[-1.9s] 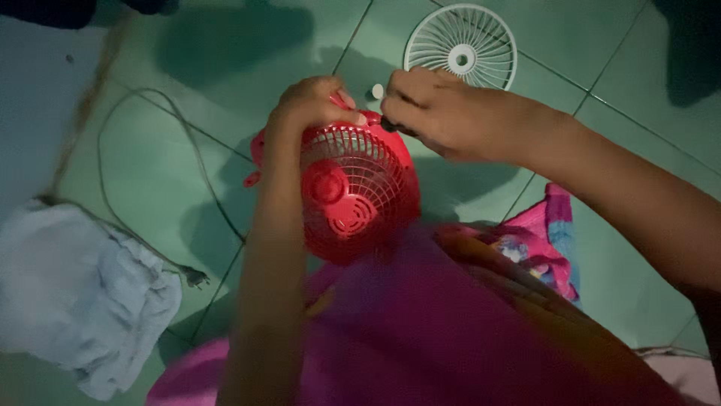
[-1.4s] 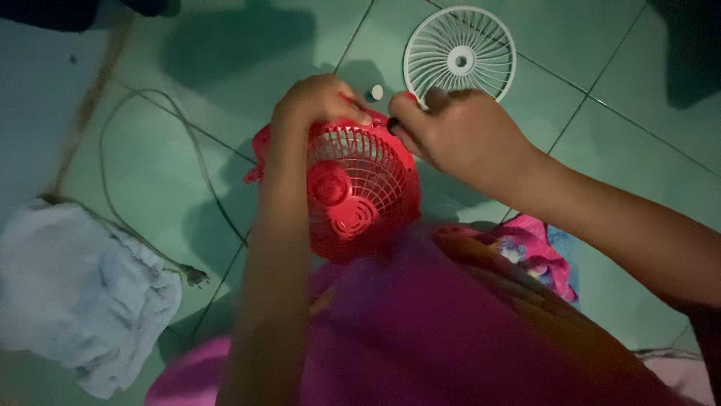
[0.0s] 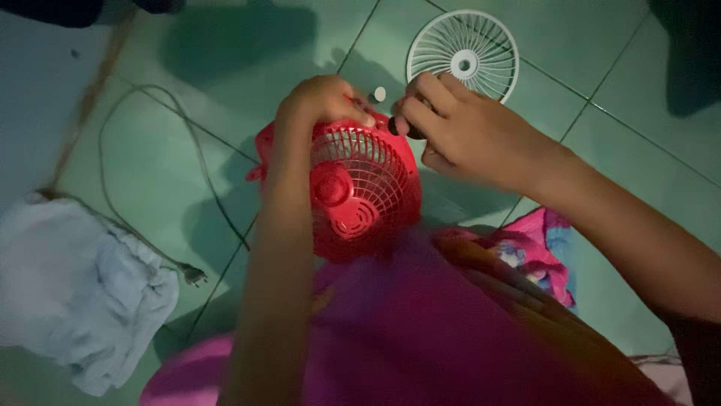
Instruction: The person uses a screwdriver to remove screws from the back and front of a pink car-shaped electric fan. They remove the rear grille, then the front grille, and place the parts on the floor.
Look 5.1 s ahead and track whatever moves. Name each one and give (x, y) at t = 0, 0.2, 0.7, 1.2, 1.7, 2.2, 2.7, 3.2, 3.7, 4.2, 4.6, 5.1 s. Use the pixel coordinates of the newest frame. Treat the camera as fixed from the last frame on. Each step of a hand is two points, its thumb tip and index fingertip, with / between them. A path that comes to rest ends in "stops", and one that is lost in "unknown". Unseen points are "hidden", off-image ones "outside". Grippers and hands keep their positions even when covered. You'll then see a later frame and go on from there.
black and orange screwdriver: (400, 126) (407, 127) (419, 140) (421, 159) (412, 168) (407, 168) (407, 169) (413, 139) (407, 133) (399, 135) stops
right hand: (428, 143)/(408, 119) (412, 148)/(410, 108) (401, 164)/(411, 128) (418, 183)/(441, 148) (427, 205)/(416, 157) (471, 163)/(470, 126) (390, 187)/(429, 159) (409, 160)/(442, 125) (425, 171)/(408, 159) (415, 164)/(413, 136) (412, 149)/(427, 128) (401, 151)/(408, 126)

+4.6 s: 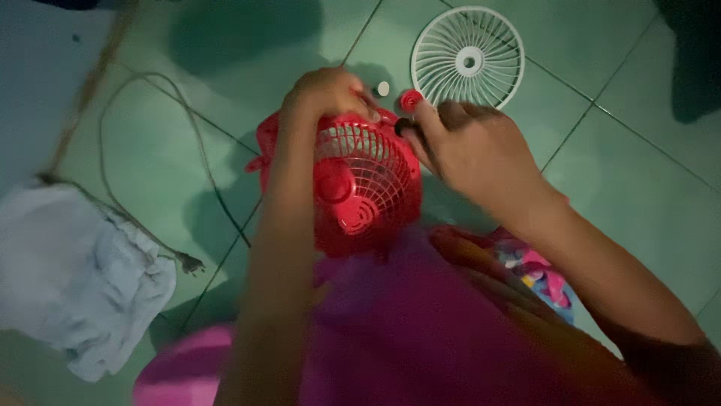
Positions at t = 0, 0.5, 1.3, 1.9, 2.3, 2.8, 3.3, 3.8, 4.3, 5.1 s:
pink car-shaped fan: (344, 180) (345, 180) (341, 181) (342, 183) (346, 189) (345, 187) (333, 184) (336, 188) (339, 184) (331, 168)
black and orange screwdriver: (403, 127) (402, 132) (470, 162) (453, 139) (524, 151) (499, 153) (504, 161) (482, 170) (490, 177) (484, 162)
left hand: (376, 128)/(371, 102) (375, 128)/(370, 103) (365, 126)/(363, 104) (365, 132)/(367, 107) (382, 160)/(386, 125) (389, 148)/(400, 120) (345, 128)/(341, 112) (345, 128)/(342, 110) (348, 126)/(342, 101) (274, 205)/(273, 206)
right hand: (418, 143)/(434, 122) (407, 145)/(416, 119) (471, 168)/(484, 156) (469, 143)/(474, 135) (557, 148)/(547, 153) (530, 152)/(523, 155) (538, 155)/(523, 166) (513, 158)/(506, 171) (519, 165)/(514, 175) (525, 142)/(503, 150)

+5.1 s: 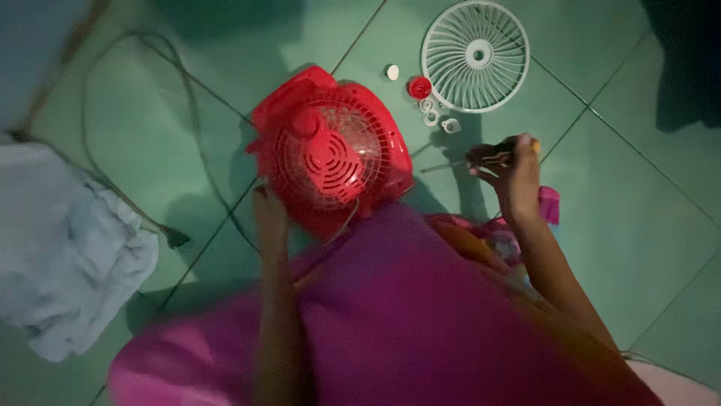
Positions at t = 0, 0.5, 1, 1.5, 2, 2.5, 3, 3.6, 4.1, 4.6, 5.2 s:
pink car-shaped fan: (331, 152) (339, 135) (333, 83) (324, 70) (318, 68) (311, 75) (319, 82) (323, 105) (229, 100) (267, 130) (298, 119)
black and orange screwdriver: (487, 156) (427, 171) (443, 147) (441, 146) (451, 142) (432, 147) (424, 147) (414, 158) (478, 190) (500, 188) (478, 180)
left hand: (270, 183)/(267, 186) (271, 148)/(278, 149) (246, 92)/(244, 78) (229, 80)/(234, 61) (216, 84)/(234, 72) (221, 84)/(224, 71) (234, 88)/(230, 81) (244, 115)/(267, 117) (215, 116)/(185, 119) (310, 130)/(266, 129) (389, 140)/(354, 115)
right hand: (528, 139)/(505, 147) (442, 134)/(432, 144) (483, 94)/(465, 107) (486, 82)/(469, 111) (496, 70)/(472, 94) (466, 81)/(447, 106) (452, 85)/(443, 130) (432, 105)/(421, 127) (512, 151)/(499, 171) (542, 152)/(527, 169) (511, 163)/(500, 168)

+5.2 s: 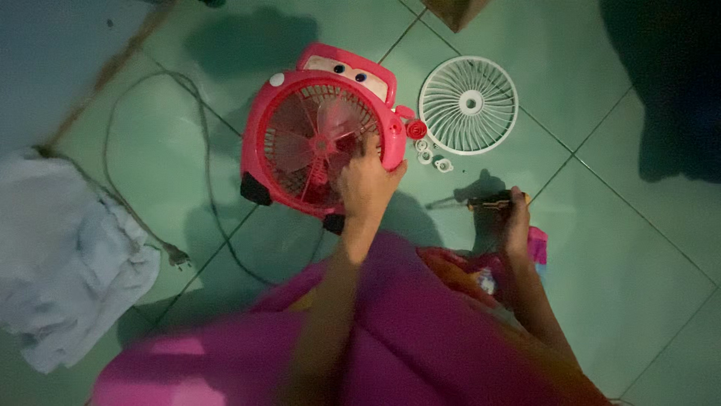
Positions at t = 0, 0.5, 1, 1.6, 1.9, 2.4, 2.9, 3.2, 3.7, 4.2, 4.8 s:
pink car-shaped fan: (323, 138) (331, 142) (327, 137) (311, 145) (323, 170) (338, 164) (344, 158) stops
black and orange screwdriver: (487, 203) (468, 208) (463, 202) (467, 194) stops
left hand: (406, 161)/(375, 137) (320, 144)/(300, 128) (340, 129)/(316, 103) (310, 136)/(301, 136) (343, 179)/(313, 166) (358, 178)/(334, 162) (366, 173)/(344, 160) (363, 167)/(341, 158) (364, 173)/(339, 157) (367, 180)/(345, 158) (368, 178)/(344, 154)
right hand: (515, 192)/(504, 197) (473, 224)/(484, 207) (487, 205)/(493, 186) (499, 187)/(502, 170) (479, 161)/(478, 141) (452, 146)/(444, 119) (444, 141)/(440, 119) (471, 178)/(472, 156) (430, 160)/(446, 143) (439, 154)/(441, 130) (423, 142)/(432, 128)

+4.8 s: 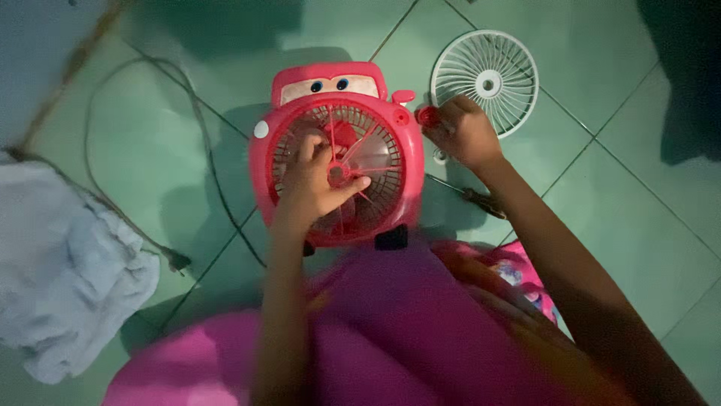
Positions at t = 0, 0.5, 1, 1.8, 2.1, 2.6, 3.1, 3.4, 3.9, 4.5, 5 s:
small red round cap: (427, 116) (427, 116) (427, 116) hidden hidden (496, 134) (489, 153) (485, 146) (485, 154) (460, 122) (414, 117)
left hand: (365, 184)/(337, 156) (364, 176)/(322, 132) (372, 178)/(317, 125) (428, 100)/(426, 101) (432, 100)/(433, 96) (492, 145)/(483, 128) (482, 153)/(478, 138) (479, 147)/(476, 132) (469, 157)/(478, 144) (453, 127)/(459, 110) (418, 83)/(417, 86)
right hand: (425, 132)/(435, 116) (476, 146)/(479, 126) (475, 169)/(485, 151) (449, 140)/(462, 108) (473, 150)/(481, 131) (508, 135)/(486, 129) (510, 154)/(481, 149) (505, 148)/(479, 145) (483, 143)/(465, 143) (465, 157)/(455, 156) (485, 160)/(472, 146)

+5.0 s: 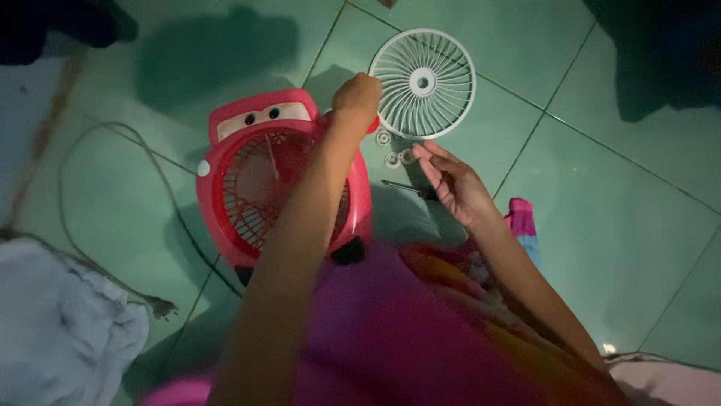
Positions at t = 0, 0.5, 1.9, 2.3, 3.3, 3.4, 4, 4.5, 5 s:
pink car-shaped fan: (282, 185) (282, 185) (282, 185) (282, 185) (282, 185) (282, 185) (282, 185) (290, 180) (308, 178)
black and orange screwdriver: (425, 193) (425, 193) (440, 198) (470, 199) (514, 186) (519, 190) (492, 181) (441, 161) (380, 127)
left hand: (368, 92)/(369, 94) (399, 103)/(402, 91) (380, 193)/(377, 186) (373, 196)/(374, 185) (396, 196)/(405, 186) (397, 195)/(405, 184) (396, 227)/(386, 180) (229, 162)/(210, 164) (251, 164)/(214, 162)
right hand: (437, 157)/(424, 145) (437, 157)/(427, 137) (461, 199)/(469, 173) (477, 214)/(481, 196) (558, 190)/(517, 184) (545, 200)/(529, 212) (520, 183)/(503, 175) (465, 159)/(457, 152) (379, 122)/(391, 107)

